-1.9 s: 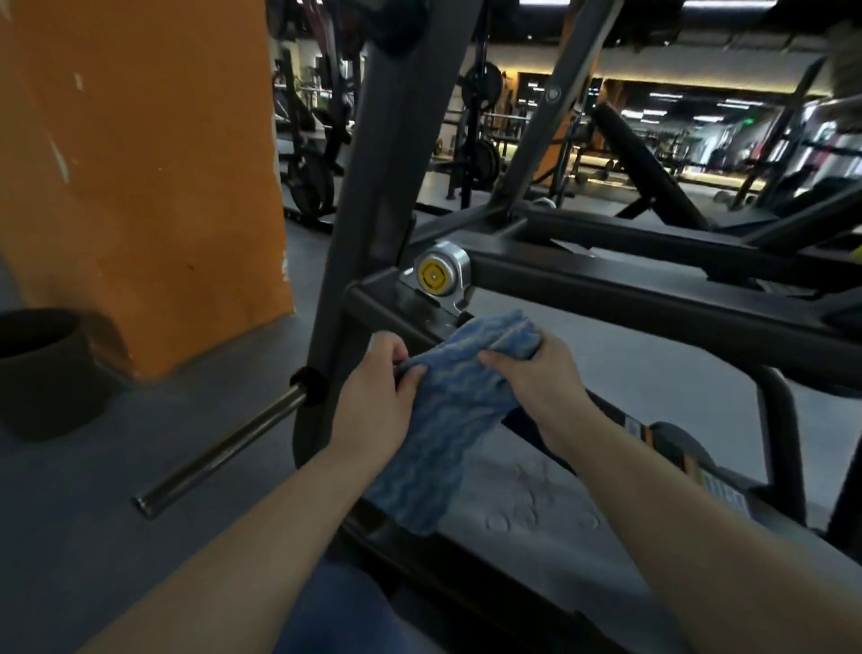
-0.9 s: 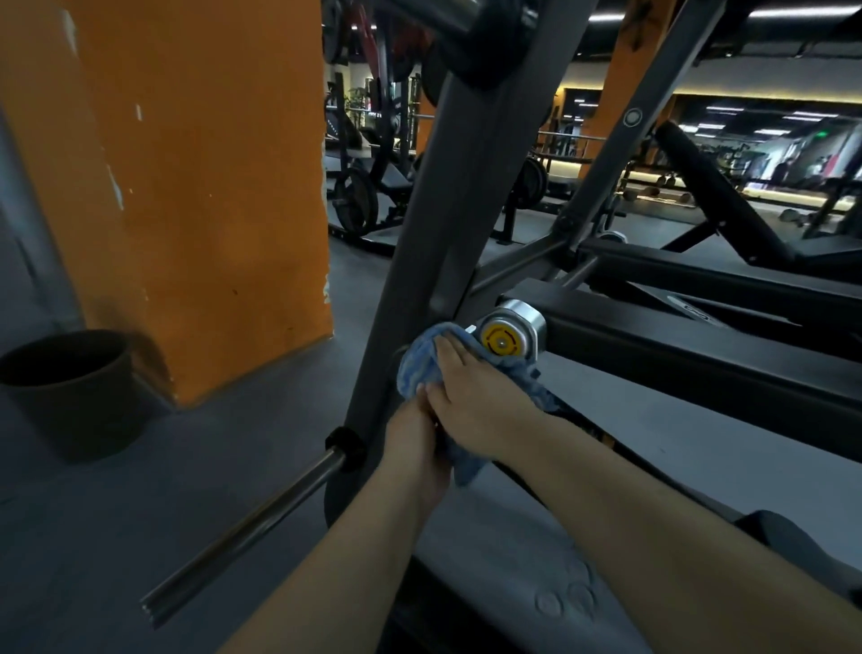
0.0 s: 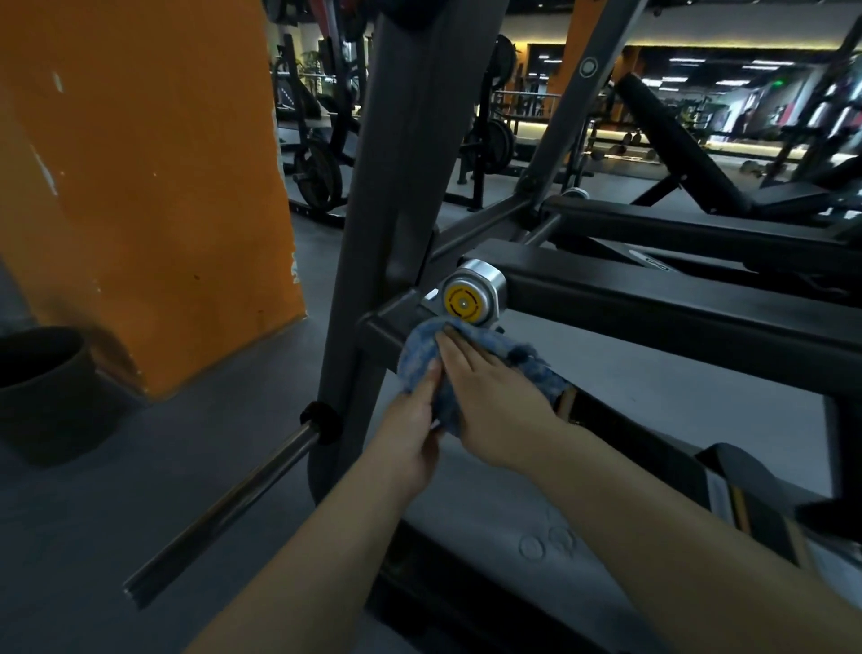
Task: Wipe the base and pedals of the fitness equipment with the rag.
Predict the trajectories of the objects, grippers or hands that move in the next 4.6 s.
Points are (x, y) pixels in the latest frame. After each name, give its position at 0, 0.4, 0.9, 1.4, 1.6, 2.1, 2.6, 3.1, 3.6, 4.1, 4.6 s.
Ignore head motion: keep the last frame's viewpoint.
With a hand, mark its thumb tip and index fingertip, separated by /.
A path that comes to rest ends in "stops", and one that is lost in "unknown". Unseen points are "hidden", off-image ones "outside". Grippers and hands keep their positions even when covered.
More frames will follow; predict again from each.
blue patterned rag: (458, 364) (415, 336) (624, 469) (627, 462) (625, 465) outside (832, 604) outside outside outside outside
left hand: (440, 362)/(457, 366) (392, 327)/(405, 329) (616, 463)/(581, 471) (602, 467)/(583, 465) (606, 469)/(569, 467) outside/(821, 637) (817, 620)/(760, 580) outside outside outside outside
right hand: (439, 411)/(436, 322) (397, 370)/(392, 288) (622, 519)/(613, 422) (600, 510)/(604, 410) (614, 515)/(610, 418) outside outside/(805, 546) outside outside outside outside

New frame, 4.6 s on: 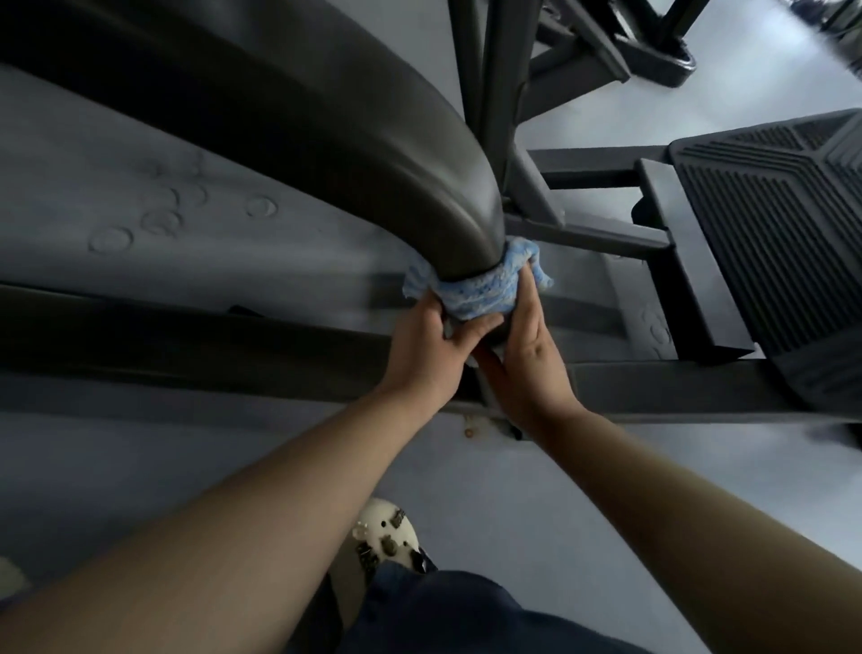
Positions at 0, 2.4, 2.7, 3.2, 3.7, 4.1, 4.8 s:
blue patterned rag: (481, 289) (438, 203) (303, 124) outside outside hidden hidden
left hand: (494, 310)/(470, 284) (428, 218)/(422, 207) (260, 126)/(251, 118) outside unknown
right hand: (461, 333)/(516, 255) (417, 240)/(454, 135) (299, 169)/outside (19, 42)/outside unknown

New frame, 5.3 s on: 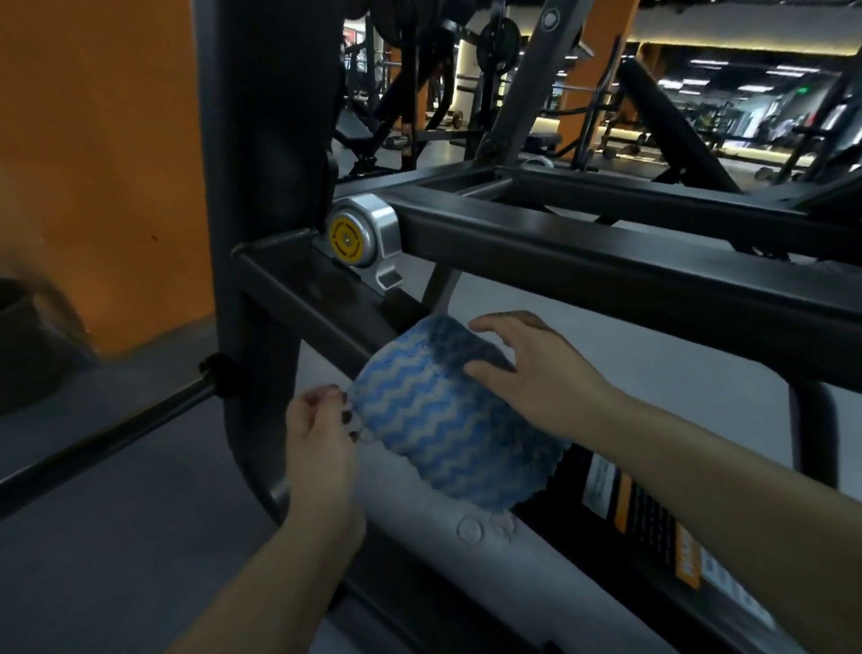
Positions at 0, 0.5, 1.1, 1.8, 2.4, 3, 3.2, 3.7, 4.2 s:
blue patterned rag: (451, 411) (435, 393) (424, 388) (463, 378) (499, 411) (584, 467) (684, 540) (681, 540) outside
left hand: (330, 395)/(342, 390) (456, 418)/(452, 364) (350, 390)/(378, 387) (376, 393)/(448, 391) (363, 422)/(434, 409) (482, 519)/(543, 489) (550, 574)/(625, 548) (533, 598)/(605, 554) outside
right hand: (461, 356)/(463, 317) (426, 415)/(441, 340) (379, 402)/(425, 339) (423, 416)/(438, 352) (465, 419)/(474, 397) (544, 519)/(552, 432) (685, 620)/(667, 517) (624, 607)/(633, 497) outside/(850, 649)

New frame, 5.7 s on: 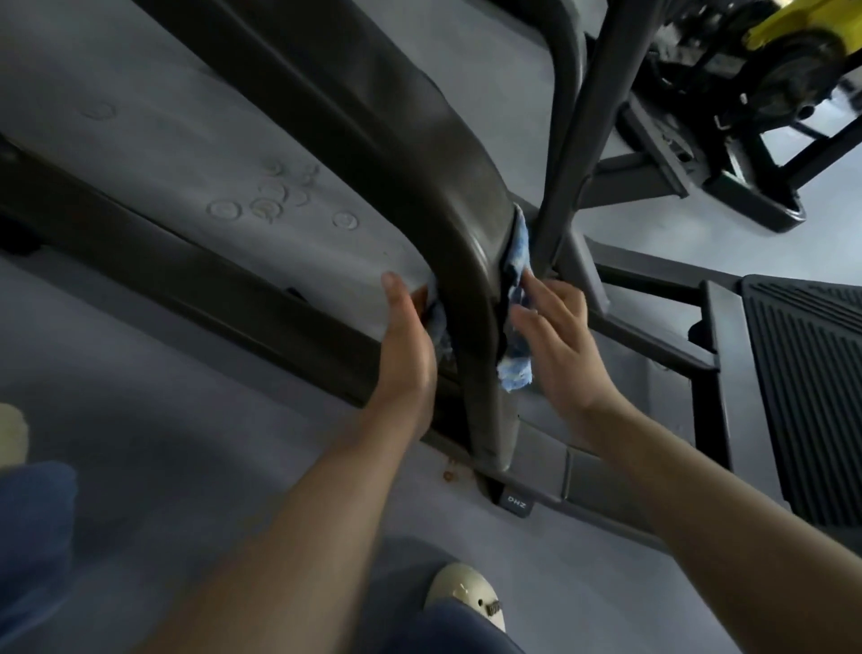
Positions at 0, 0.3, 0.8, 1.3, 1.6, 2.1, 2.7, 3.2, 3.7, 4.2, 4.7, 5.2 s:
blue patterned rag: (513, 307) (510, 313) (511, 381) (515, 413) (516, 429) (518, 422) (511, 413) (521, 431) (517, 434) (471, 442) (481, 459) (482, 436)
left hand: (397, 275)/(450, 271) (396, 274)/(444, 275) (420, 358)/(470, 356) (435, 401)/(469, 402) (445, 411)/(471, 413) (429, 399)/(479, 411) (432, 403)/(465, 400) (446, 420)/(467, 425) (455, 437)/(459, 441) (484, 486)/(486, 473) (476, 489)/(446, 470) (492, 471)/(473, 424)
right hand: (511, 305)/(518, 269) (500, 338)/(516, 262) (502, 425)/(508, 350) (484, 457)/(520, 394) (497, 476)/(520, 412) (495, 463)/(508, 406) (492, 473)/(512, 395) (512, 466)/(516, 429) (506, 485)/(509, 441) (496, 474)/(498, 479) (530, 471)/(535, 479) (511, 443)/(526, 423)

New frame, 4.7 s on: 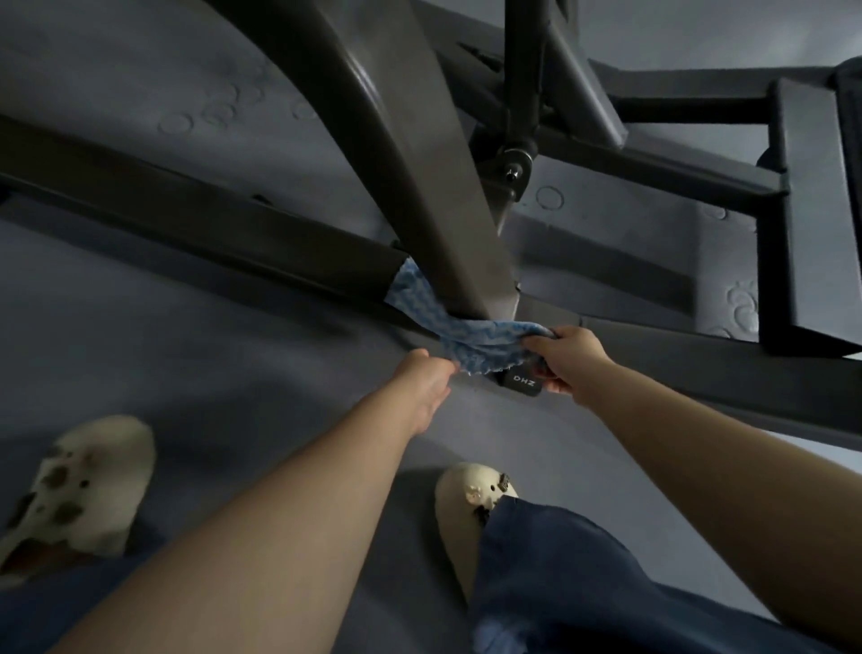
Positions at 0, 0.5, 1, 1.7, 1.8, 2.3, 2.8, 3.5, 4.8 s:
blue patterned rag: (465, 334) (467, 311) (486, 353) (570, 372) (575, 368) (579, 336) (542, 322) (595, 335) (655, 351)
left hand: (462, 365)/(436, 353) (479, 344)/(459, 301) (518, 381)/(531, 359) (563, 345)/(560, 350) (565, 335)/(573, 338) (545, 340)/(549, 308) (528, 361)/(522, 348) (523, 361)/(524, 329) (537, 381)/(552, 347)
right hand: (523, 340)/(527, 347) (498, 312)/(519, 291) (543, 353)/(535, 337) (597, 336)/(610, 312) (608, 337)/(619, 316) (620, 314)/(605, 300) (512, 365)/(524, 292) (568, 392)/(590, 322) (648, 409)/(637, 353)

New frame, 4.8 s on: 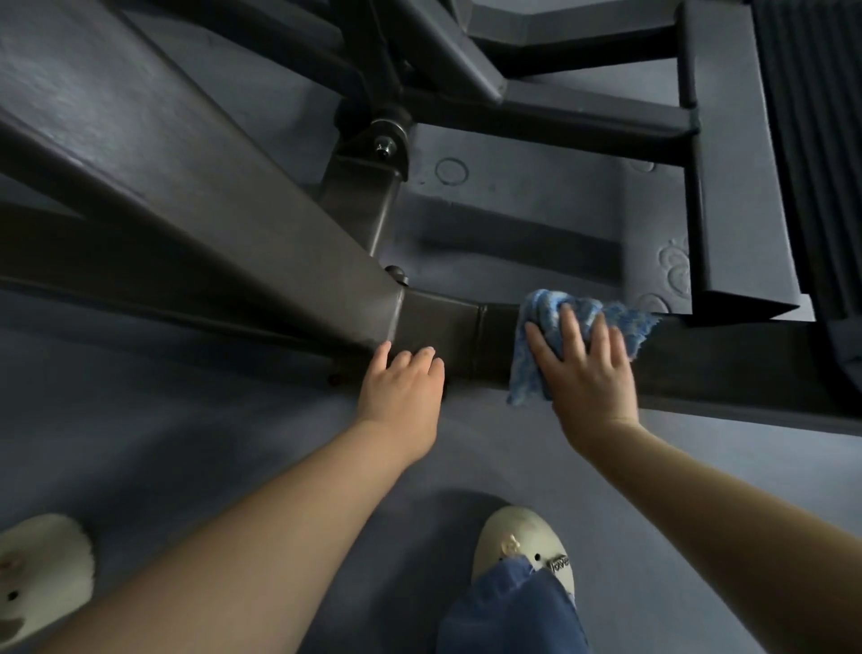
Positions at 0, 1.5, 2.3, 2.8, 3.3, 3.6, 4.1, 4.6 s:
blue patterned rag: (568, 334) (587, 336) (628, 364) (710, 418) (699, 403) (701, 364) (692, 391) (632, 344)
left hand: (423, 392)/(442, 348) (483, 409)/(495, 347) (581, 407)/(577, 379) (720, 439)/(647, 387) (719, 359)/(709, 337) (661, 385)/(664, 317) (676, 363)/(711, 338) (676, 368)/(640, 317)
right hand: (567, 403)/(549, 340) (537, 388)/(554, 307) (636, 431)/(598, 374) (719, 388)/(693, 394) (730, 408)/(702, 401) (747, 369)/(749, 344) (741, 409)/(737, 384) (646, 424)/(632, 407)

